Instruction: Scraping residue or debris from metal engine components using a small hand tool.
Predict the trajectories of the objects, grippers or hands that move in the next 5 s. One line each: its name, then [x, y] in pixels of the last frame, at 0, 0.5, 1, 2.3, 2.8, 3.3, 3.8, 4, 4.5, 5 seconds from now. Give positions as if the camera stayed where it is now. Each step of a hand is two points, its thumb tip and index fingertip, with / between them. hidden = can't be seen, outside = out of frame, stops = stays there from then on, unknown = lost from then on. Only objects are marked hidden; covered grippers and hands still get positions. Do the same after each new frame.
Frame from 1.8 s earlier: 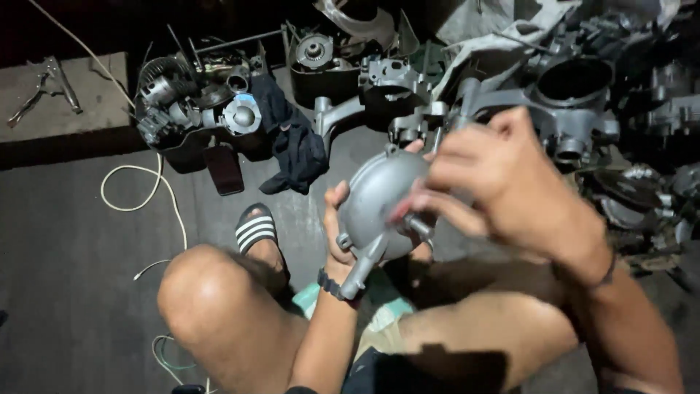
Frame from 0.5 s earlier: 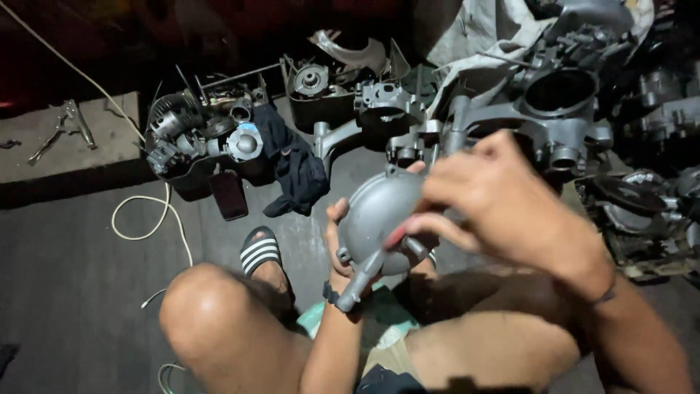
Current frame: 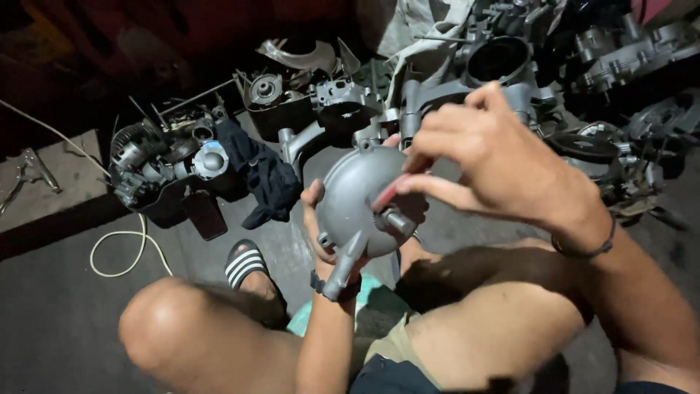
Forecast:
domed silver engine cover: [366, 204] [384, 230] [377, 236] [384, 231] [386, 235] [388, 240] [392, 239] [390, 241] [385, 240] [379, 236]
small red wire brush: [396, 187] [403, 197] [387, 221] [395, 252] [399, 253] [412, 220] [422, 202] [412, 223] [404, 241] [403, 238]
left hand: [315, 184]/[393, 143] [334, 207]/[392, 186] [326, 216]/[381, 195] [341, 211]/[394, 199] [341, 212]/[390, 202] [350, 213]/[408, 190] [348, 214]/[413, 191] [346, 217]/[401, 199] [343, 219]/[395, 204] [338, 218]/[398, 188]
right hand: [397, 190]/[417, 169] [398, 209]/[423, 182] [386, 245]/[407, 204] [399, 243]/[419, 209] [404, 248]/[416, 202] [408, 232]/[431, 194] [414, 229]/[434, 187] [408, 240]/[426, 201] [400, 249]/[423, 208] [403, 248]/[422, 198]

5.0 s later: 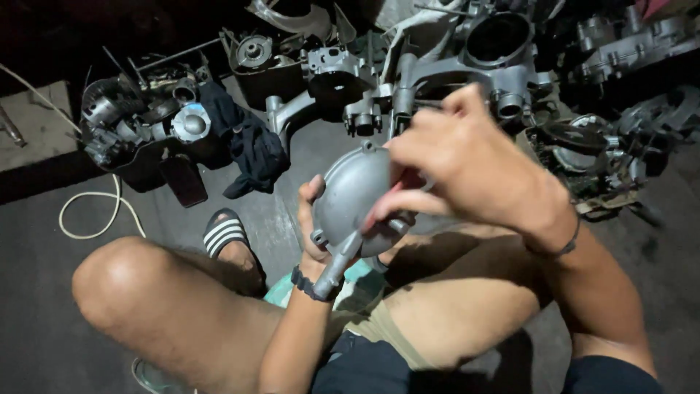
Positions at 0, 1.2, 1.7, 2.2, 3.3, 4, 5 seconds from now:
small red wire brush: [385, 204] [384, 178] [381, 172] [379, 181] [382, 182] [368, 191] [354, 229]
left hand: [318, 181]/[384, 154] [312, 183]/[376, 164] [314, 184]/[380, 163] [313, 187]/[373, 172] [306, 190]/[386, 159] [304, 190]/[364, 166] [306, 189]/[358, 173]
right hand: [384, 214]/[407, 163] [374, 201]/[400, 153] [372, 203]/[403, 150] [368, 223]/[400, 165] [376, 205]/[410, 162] [363, 222]/[390, 170] [359, 226]/[384, 179]

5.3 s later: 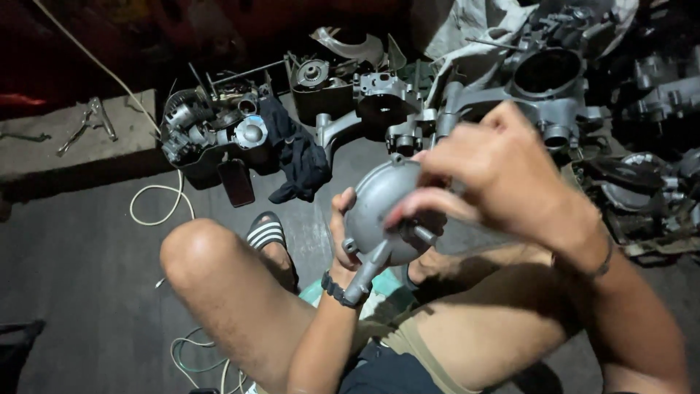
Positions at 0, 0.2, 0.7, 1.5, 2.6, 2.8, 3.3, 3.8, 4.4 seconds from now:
domed silver engine cover: [392, 214] [394, 216] [394, 214] [392, 211] [400, 213] [406, 216] [410, 226] [411, 235] [410, 237]
small red wire brush: [400, 212] [398, 225] [417, 196] [424, 183] [428, 174] [427, 173] [404, 196] [402, 213] [398, 214]
left hand: [352, 190]/[408, 175] [352, 195]/[397, 187] [358, 193]/[415, 167] [350, 187]/[420, 156] [361, 189]/[428, 160] [368, 188]/[423, 181] [391, 186]/[431, 198] [401, 189]/[422, 212] [399, 194]/[408, 209]
right hand: [412, 210]/[430, 179] [403, 221]/[423, 186] [418, 204]/[449, 178] [418, 204]/[447, 171] [425, 196]/[463, 168] [426, 187]/[462, 163] [408, 194]/[439, 172] [401, 209]/[430, 182] [395, 215]/[426, 190]

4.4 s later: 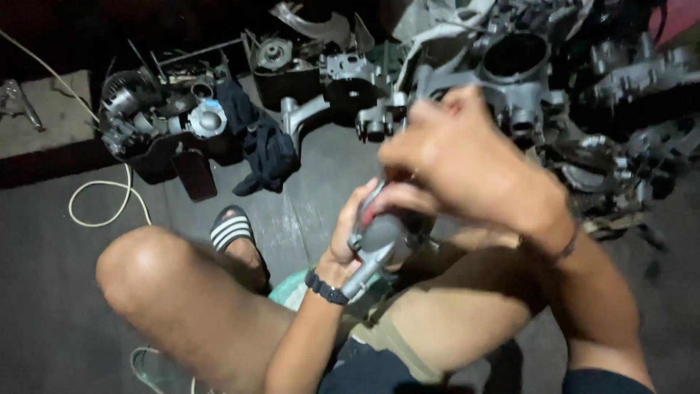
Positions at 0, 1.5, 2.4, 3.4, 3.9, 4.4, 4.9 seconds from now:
domed silver engine cover: [388, 228] [370, 201] [350, 194] [357, 197] [363, 200] stops
small red wire brush: [377, 206] [395, 178] [392, 172] [392, 176] [386, 192] stops
left hand: [376, 181]/[386, 197] [318, 168]/[399, 138] [291, 169]/[372, 122] [302, 174]/[382, 126] [317, 173]/[394, 132] [328, 165]/[398, 135] [327, 167]/[395, 134]
right hand: [374, 207]/[407, 178] [401, 181]/[427, 155] [408, 174]/[420, 163] [403, 185]/[411, 176] [408, 187]/[411, 185] [402, 191]/[408, 181] [403, 189]/[405, 179]

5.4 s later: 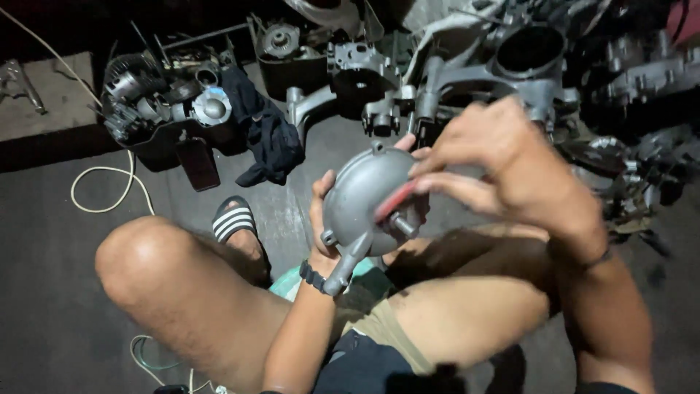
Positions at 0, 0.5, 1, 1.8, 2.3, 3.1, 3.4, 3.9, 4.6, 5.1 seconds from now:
domed silver engine cover: [373, 204] [372, 201] [363, 197] [349, 185] [349, 187] [340, 184] [343, 187] stops
small red wire brush: [406, 192] [411, 179] [421, 155] [413, 178] [395, 197] [376, 195] [366, 232] [372, 228] [371, 238] [372, 236]
left hand: [330, 171]/[397, 146] [325, 169]/[407, 137] [309, 167]/[396, 127] [299, 163]/[371, 121] [295, 171]/[361, 122] [282, 176]/[339, 117] [283, 177]/[343, 116] [282, 178]/[343, 116] [279, 180]/[343, 114] [279, 183]/[345, 114]
right hand: [422, 189]/[416, 171] [424, 179]/[423, 160] [436, 162]/[443, 147] [422, 190]/[426, 179] [408, 201]/[416, 185] [388, 213]/[395, 201] [384, 228]/[393, 219] [391, 230]/[397, 221] [393, 237]/[399, 226] [389, 229]/[393, 216]

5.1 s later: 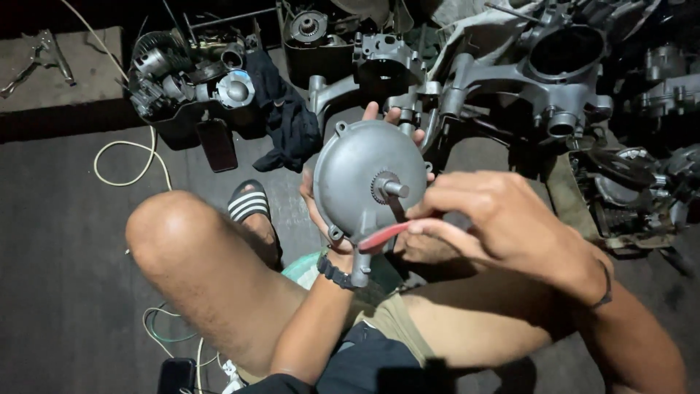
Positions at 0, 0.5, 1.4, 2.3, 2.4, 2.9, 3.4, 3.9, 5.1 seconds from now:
domed silver engine cover: [370, 180] [370, 180] [368, 178] [380, 184] [378, 183] [383, 184] [393, 193] [394, 191] [370, 184]
small red wire brush: [396, 230] [396, 231] [425, 186] [440, 186] [427, 204] [444, 188] [456, 183] [458, 183] [414, 208]
left hand: [306, 169]/[376, 103] [307, 173]/[370, 103] [307, 165]/[377, 104] [322, 156]/[401, 108] [322, 158]/[402, 110] [328, 154]/[411, 110] [340, 151]/[435, 125] [343, 154]/[437, 124] [308, 181]/[351, 111]
right hand: [415, 223]/[418, 211] [415, 224]/[419, 208] [440, 195]/[454, 180] [453, 190]/[470, 172] [445, 204]/[460, 183] [458, 195]/[473, 170] [465, 194]/[475, 163] [465, 197]/[476, 168] [437, 226]/[453, 222]

